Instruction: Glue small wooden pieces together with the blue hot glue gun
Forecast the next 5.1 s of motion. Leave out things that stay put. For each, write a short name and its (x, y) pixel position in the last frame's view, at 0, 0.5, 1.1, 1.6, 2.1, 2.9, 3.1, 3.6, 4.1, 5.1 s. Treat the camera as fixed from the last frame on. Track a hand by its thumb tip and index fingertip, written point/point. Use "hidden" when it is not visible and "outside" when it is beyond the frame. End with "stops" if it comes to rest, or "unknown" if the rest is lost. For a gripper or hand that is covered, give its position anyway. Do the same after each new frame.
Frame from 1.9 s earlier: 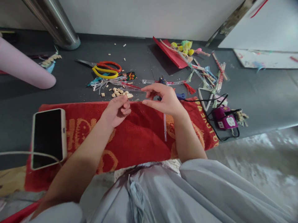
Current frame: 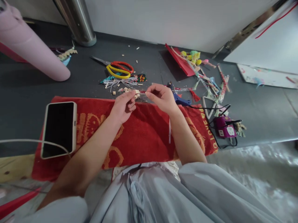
small pale wooden craft assembly: (137, 92) (143, 95) (143, 95) (143, 96) (142, 94) (139, 92) (140, 92) (143, 93) (141, 93) (144, 94)
left hand: (138, 90)/(133, 96) (144, 94)/(138, 99) (144, 95)/(138, 100) (144, 95)/(139, 100) (142, 93)/(137, 99) (141, 89)/(133, 97) (142, 90)/(135, 97) (143, 94)/(137, 97) (143, 91)/(133, 99) (146, 95)/(141, 97)
right hand: (145, 93)/(146, 95) (146, 94)/(145, 96) (144, 96)/(143, 97) (145, 96)/(144, 97) (148, 94)/(146, 91) (146, 92)/(144, 90) (140, 98)/(139, 93) (144, 93)/(145, 98) (165, 81)/(159, 82) (146, 93)/(145, 95)

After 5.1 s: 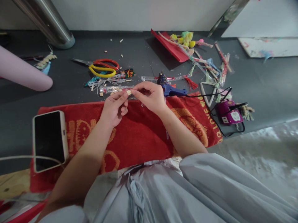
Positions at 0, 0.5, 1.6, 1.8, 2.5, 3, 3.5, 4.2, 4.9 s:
right hand: (131, 91)/(131, 93) (130, 92)/(130, 93) (129, 94)/(129, 95) (130, 93)/(130, 95) (137, 82)/(138, 87) (130, 93)/(130, 94) (133, 94)/(134, 97) (134, 91)/(133, 92) (138, 89)/(136, 91)

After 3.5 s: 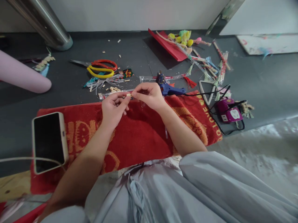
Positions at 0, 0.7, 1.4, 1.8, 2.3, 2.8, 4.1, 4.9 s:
small pale wooden craft assembly: (129, 95) (129, 95) (126, 94) (127, 94) (128, 96) (136, 106) (137, 110) (135, 107)
left hand: (131, 95)/(129, 94) (130, 96)/(129, 94) (127, 93)/(126, 96) (128, 93)/(125, 97) (129, 96)/(128, 98) (138, 108)/(134, 107) (140, 113)/(135, 112) (137, 111)/(136, 107)
right hand: (131, 94)/(132, 97) (131, 91)/(131, 92) (136, 89)/(134, 91) (129, 96)/(126, 92) (132, 90)/(132, 92) (131, 93)/(130, 94) (132, 104)/(129, 105) (141, 86)/(140, 89)

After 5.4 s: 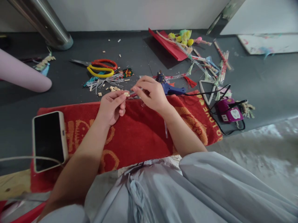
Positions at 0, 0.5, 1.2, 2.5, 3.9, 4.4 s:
small pale wooden craft assembly: (127, 94) (129, 92) (129, 91) (133, 88) (127, 97) (128, 95)
left hand: (129, 95)/(127, 95) (126, 90)/(125, 96) (129, 91)/(126, 101) (106, 90)/(106, 82) (125, 98)/(124, 97) (126, 98)/(127, 98)
right hand: (132, 90)/(131, 91) (130, 94)/(127, 92) (130, 93)/(128, 91) (130, 89)/(132, 89) (126, 99)/(125, 95) (127, 96)/(128, 95)

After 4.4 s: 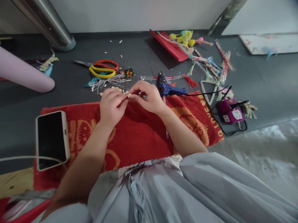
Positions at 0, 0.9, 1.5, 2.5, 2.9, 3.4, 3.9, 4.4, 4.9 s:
small pale wooden craft assembly: (129, 95) (143, 77) (137, 83) (128, 94) (129, 95) (129, 96) (130, 95) (131, 98) (129, 94)
left hand: (128, 98)/(128, 98) (102, 83)/(100, 86) (117, 92)/(117, 89) (127, 95)/(128, 93) (126, 98)/(130, 97) (128, 99)/(129, 97) (128, 100)/(130, 96) (130, 102)/(130, 100) (127, 98)/(128, 96)
right hand: (128, 96)/(129, 96) (144, 78)/(141, 77) (136, 82)/(136, 83) (130, 94)/(127, 93) (131, 94)/(128, 95) (131, 94)/(127, 96) (129, 97)/(128, 95) (131, 100)/(128, 98) (128, 97)/(127, 95)

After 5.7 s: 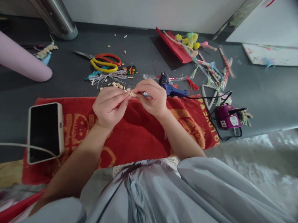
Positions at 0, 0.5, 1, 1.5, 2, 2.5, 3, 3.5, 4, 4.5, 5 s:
small pale wooden craft assembly: (132, 94) (133, 95) (131, 91) (130, 92) (130, 93) (130, 94) (130, 94) (130, 91) stops
left hand: (130, 97)/(131, 96) (131, 99)/(132, 98) (129, 94)/(128, 95) (129, 95)/(129, 92) (132, 96)/(130, 94) (132, 99)/(132, 94) (132, 100)/(131, 95) (130, 94)/(128, 90) (129, 93)/(130, 88) (128, 90)/(127, 87) (128, 88)/(127, 88)

